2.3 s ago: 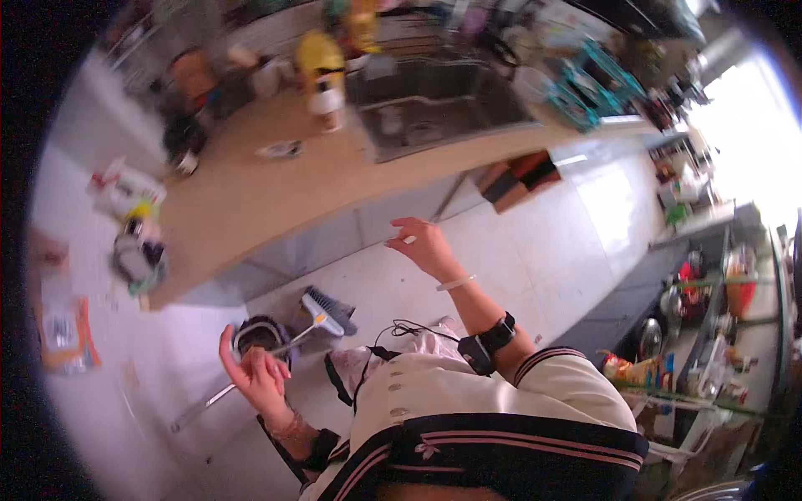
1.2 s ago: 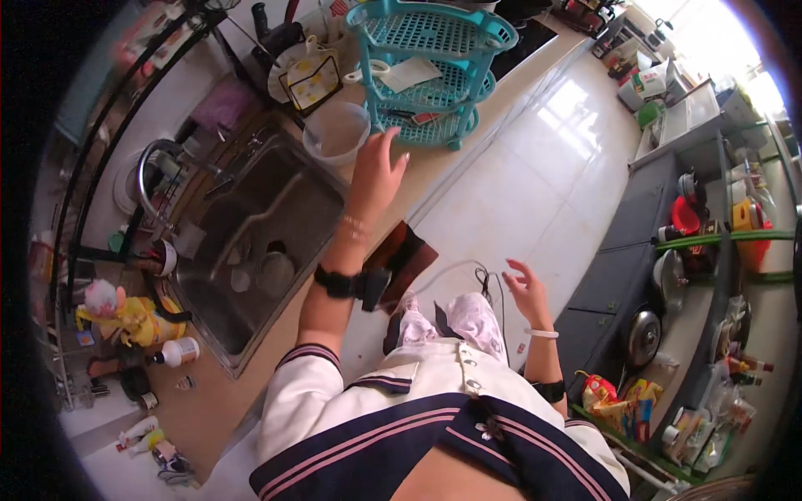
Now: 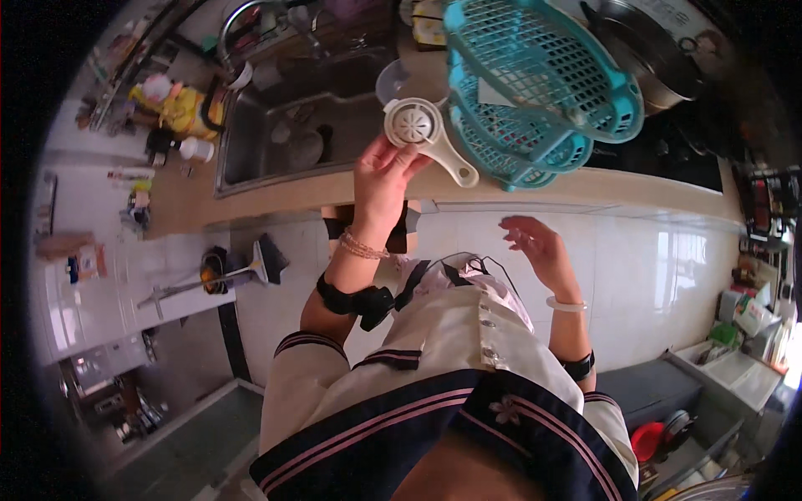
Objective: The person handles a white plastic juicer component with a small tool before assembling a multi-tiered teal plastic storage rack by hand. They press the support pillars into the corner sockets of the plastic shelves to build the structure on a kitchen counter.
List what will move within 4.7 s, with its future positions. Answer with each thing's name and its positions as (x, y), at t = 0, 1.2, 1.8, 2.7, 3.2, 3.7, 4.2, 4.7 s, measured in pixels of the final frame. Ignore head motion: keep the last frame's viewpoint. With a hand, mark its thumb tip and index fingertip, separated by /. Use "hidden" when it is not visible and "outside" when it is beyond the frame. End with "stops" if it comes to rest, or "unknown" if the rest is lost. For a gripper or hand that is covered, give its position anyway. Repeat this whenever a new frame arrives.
white plastic egg separator: (424, 132) (431, 185) (425, 237) (555, 206) (602, 224) (576, 198) (550, 191) (516, 187)
white paper instruction leaflet: (500, 90) (500, 90) (500, 90) (514, 89) (479, 99) (442, 112) (413, 179) (402, 213)
left hand: (410, 143)/(405, 123) (416, 200)/(421, 160) (413, 224)/(423, 224) (496, 102)/(497, 79) (501, 101)/(499, 98) (418, 130)/(420, 129) (386, 191)/(394, 184) (361, 211)/(364, 198)
right hand: (515, 233)/(509, 219) (471, 211)/(471, 189) (474, 227)/(468, 212) (567, 234)/(552, 217) (610, 257)/(600, 235) (588, 233)/(575, 209) (563, 224)/(550, 204) (525, 221)/(511, 205)

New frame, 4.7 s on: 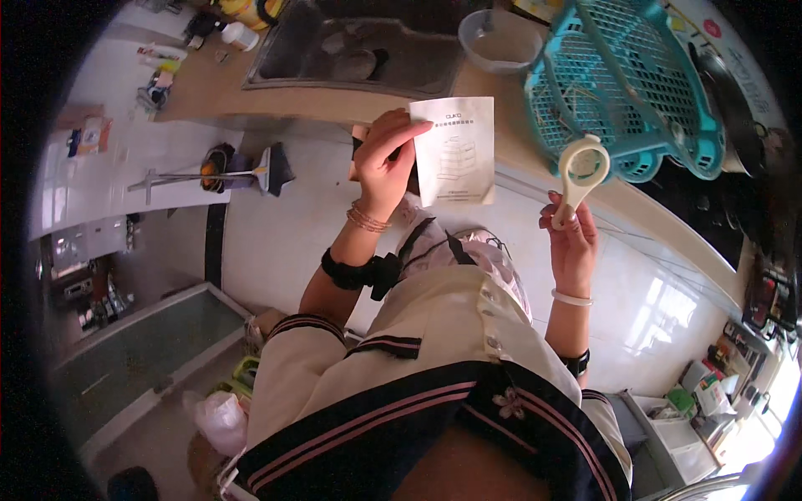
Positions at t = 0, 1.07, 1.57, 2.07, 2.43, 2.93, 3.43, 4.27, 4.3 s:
white plastic egg separator: (580, 173) (224, 188) (214, 123) (234, 114) (225, 142) (253, 196) (353, 321) (526, 321) (533, 319)
white paper instruction leaflet: (454, 152) (203, 243) (171, 168) (189, 153) (199, 145) hidden hidden hidden hidden
left hand: (411, 134)/(423, 120) (192, 253)/(190, 249) (161, 176)/(160, 176) (179, 151)/(176, 152) (176, 140)/(179, 132) (192, 132)/(196, 108) (330, 176)/(358, 160) (563, 136)/(575, 121) (563, 134)/(575, 121)
right hand: (574, 210)/(564, 189) (232, 200)/(236, 195) (217, 133)/(218, 132) (230, 131)/(233, 127) (217, 156)/(225, 149) (240, 216)/(250, 207) (330, 323)/(344, 318) (504, 332)/(511, 323) (512, 331)/(518, 323)

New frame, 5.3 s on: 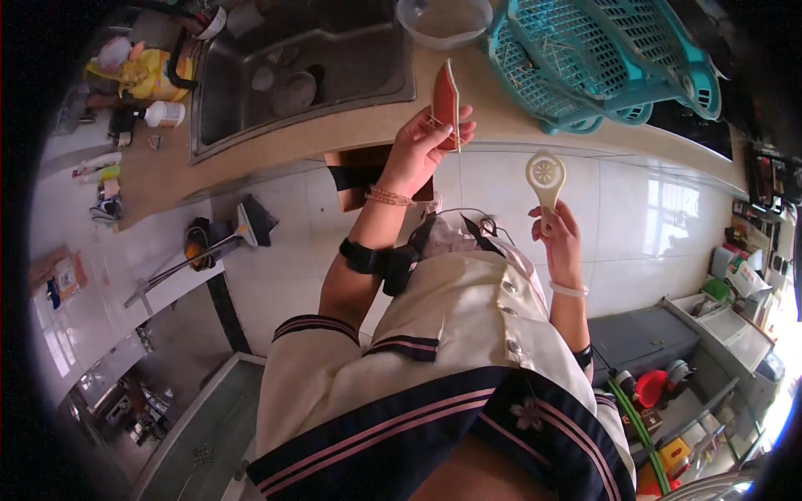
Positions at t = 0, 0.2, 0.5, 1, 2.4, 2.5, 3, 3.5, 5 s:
white plastic egg separator: (545, 180) (539, 173) (506, 163) (439, 184) (415, 177) (422, 179) (421, 182) (417, 191) (404, 191)
flat red piece with white edge: (445, 103) (455, 121) (468, 138) (409, 132) (377, 139) (386, 136) (381, 141) (373, 149) (369, 155)
small black-handled knife with teal guard: hidden (557, 64) (557, 64) (557, 64) (535, 92) (517, 88) (520, 82) hidden (483, 93)
left hand: (448, 121)/(456, 101) (452, 128)/(465, 110) (463, 143)/(478, 123) (418, 150)/(431, 136) (387, 163)/(395, 145) (399, 159)/(411, 143) (396, 161)/(407, 144) (388, 166)/(399, 151) (383, 176)/(390, 163)
right hand: (551, 207)/(542, 196) (545, 199)/(534, 190) (510, 193)/(510, 174) (535, 110)/(545, 101) (544, 100)/(538, 101) (529, 98)/(523, 100) (529, 92)/(522, 91) (596, 95)/(609, 93) (609, 89)/(619, 97)

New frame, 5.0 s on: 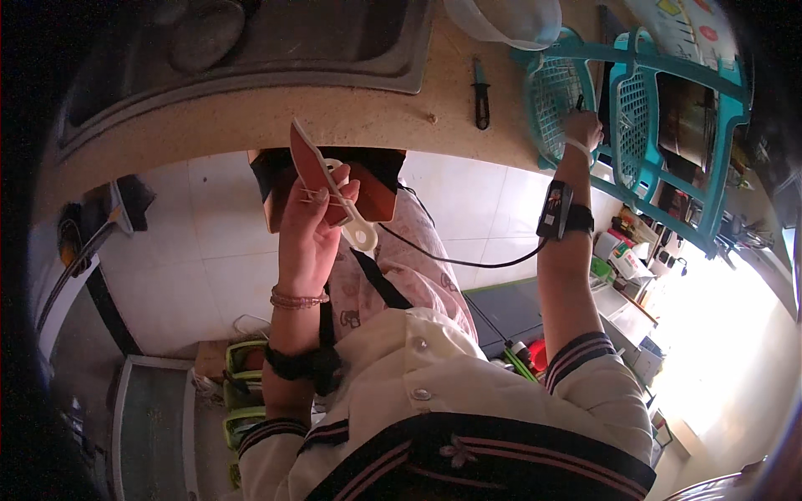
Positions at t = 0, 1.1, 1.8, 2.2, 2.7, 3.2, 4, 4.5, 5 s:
white plastic egg separator: (346, 210) (379, 206) (374, 208) (386, 206) (427, 207) (411, 216) (398, 177) (425, 200) (412, 197)
flat red piece with white edge: (311, 164) (345, 156) (339, 160) (352, 157) (380, 135) (370, 135) (352, 144) (382, 150) (368, 153)
slim black peeler tool: (579, 104) (471, 122) (494, 79) (495, 109) (439, 149) (423, 175) (394, 188) (421, 199) (403, 207)
narrow clear plastic sleeve: hidden (462, 117) (480, 76) stops
left hand: (320, 189)/(324, 162) (354, 183)/(356, 152) (356, 186)/(360, 159) (364, 184)/(367, 158) (400, 168)/(392, 124) (384, 181)/(386, 128) (381, 181)/(374, 139) (411, 188)/(405, 134) (387, 182)/(385, 146)
right hand: (573, 106)/(577, 114) (481, 126)/(465, 107) (509, 87)/(511, 70) (493, 114)/(524, 103) (443, 159)/(456, 146) (455, 197)/(459, 172) (419, 226)/(426, 214) (438, 246)/(440, 225) (466, 102)/(485, 94)

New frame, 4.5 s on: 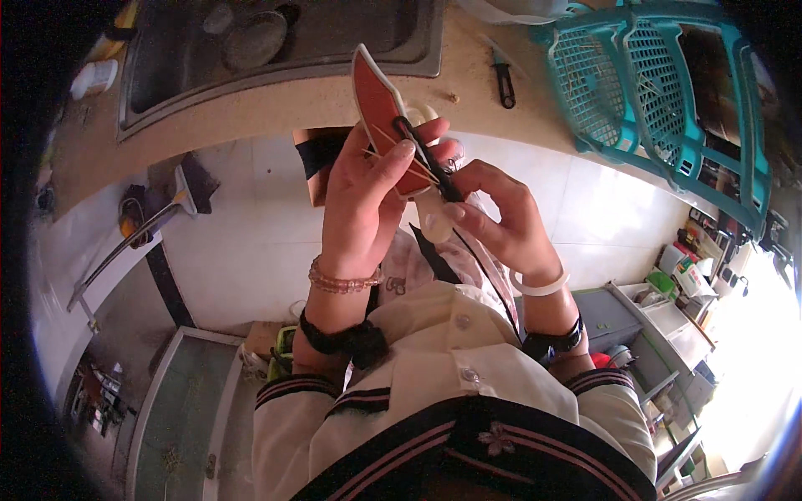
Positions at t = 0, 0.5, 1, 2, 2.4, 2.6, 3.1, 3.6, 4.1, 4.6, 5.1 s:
white plastic egg separator: (426, 157) (423, 160) (427, 182) (398, 162) (398, 161) (403, 159) (412, 162) (404, 164) (429, 150) (395, 159) (385, 159)
flat red piece with white edge: (382, 113) (379, 121) (385, 115) (359, 130) (357, 132) (365, 130) (372, 131) (364, 134) (393, 115) (355, 133) (344, 133)
slim black peeler tool: (427, 159) (414, 170) (425, 162) (389, 183) (387, 183) (392, 180) (399, 181) (392, 182) (415, 167) (384, 177) (374, 176)
left hand: (405, 142)/(407, 101) (395, 144)/(398, 116) (412, 141)/(415, 113) (375, 156)/(384, 131) (374, 156)/(381, 131) (382, 154)/(388, 129) (387, 154)/(396, 132) (380, 155)/(385, 133) (405, 137)/(417, 115) (368, 151)/(375, 130) (358, 151)/(364, 130)
right hand: (451, 209)/(455, 189) (498, 87)/(518, 79) (574, 84)/(594, 78) (593, 51)/(596, 51) (598, 81)/(602, 79) (575, 83)/(578, 81) (573, 77)/(571, 75) (574, 76)/(582, 78) (681, 107)/(679, 109) (614, 83)/(615, 85) (616, 83)/(618, 84)

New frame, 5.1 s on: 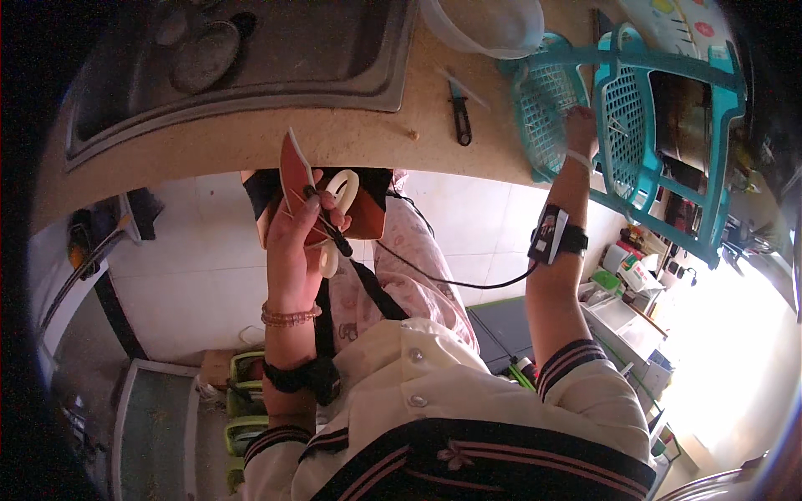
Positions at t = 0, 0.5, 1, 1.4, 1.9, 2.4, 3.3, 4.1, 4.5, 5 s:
white plastic egg separator: (340, 204) (332, 202) (334, 199) (337, 200) (339, 201) (341, 201) (372, 310) hidden hidden hidden
flat red piece with white edge: (296, 177) (289, 175) (292, 172) (294, 172) (297, 172) (297, 173) (277, 316) hidden hidden hidden
slim black peeler tool: (330, 223) (322, 223) (323, 222) (324, 222) (327, 222) (326, 225) (350, 370) hidden hidden hidden
right hand: (569, 104)/(571, 104) (558, 93)/(560, 103) (578, 105)/(569, 104) (549, 84)/(553, 83) (527, 72)/(532, 72) (532, 90)/(531, 87) (490, 90)/(498, 84) (178, 369)/(182, 371) (82, 363)/(83, 352) unknown

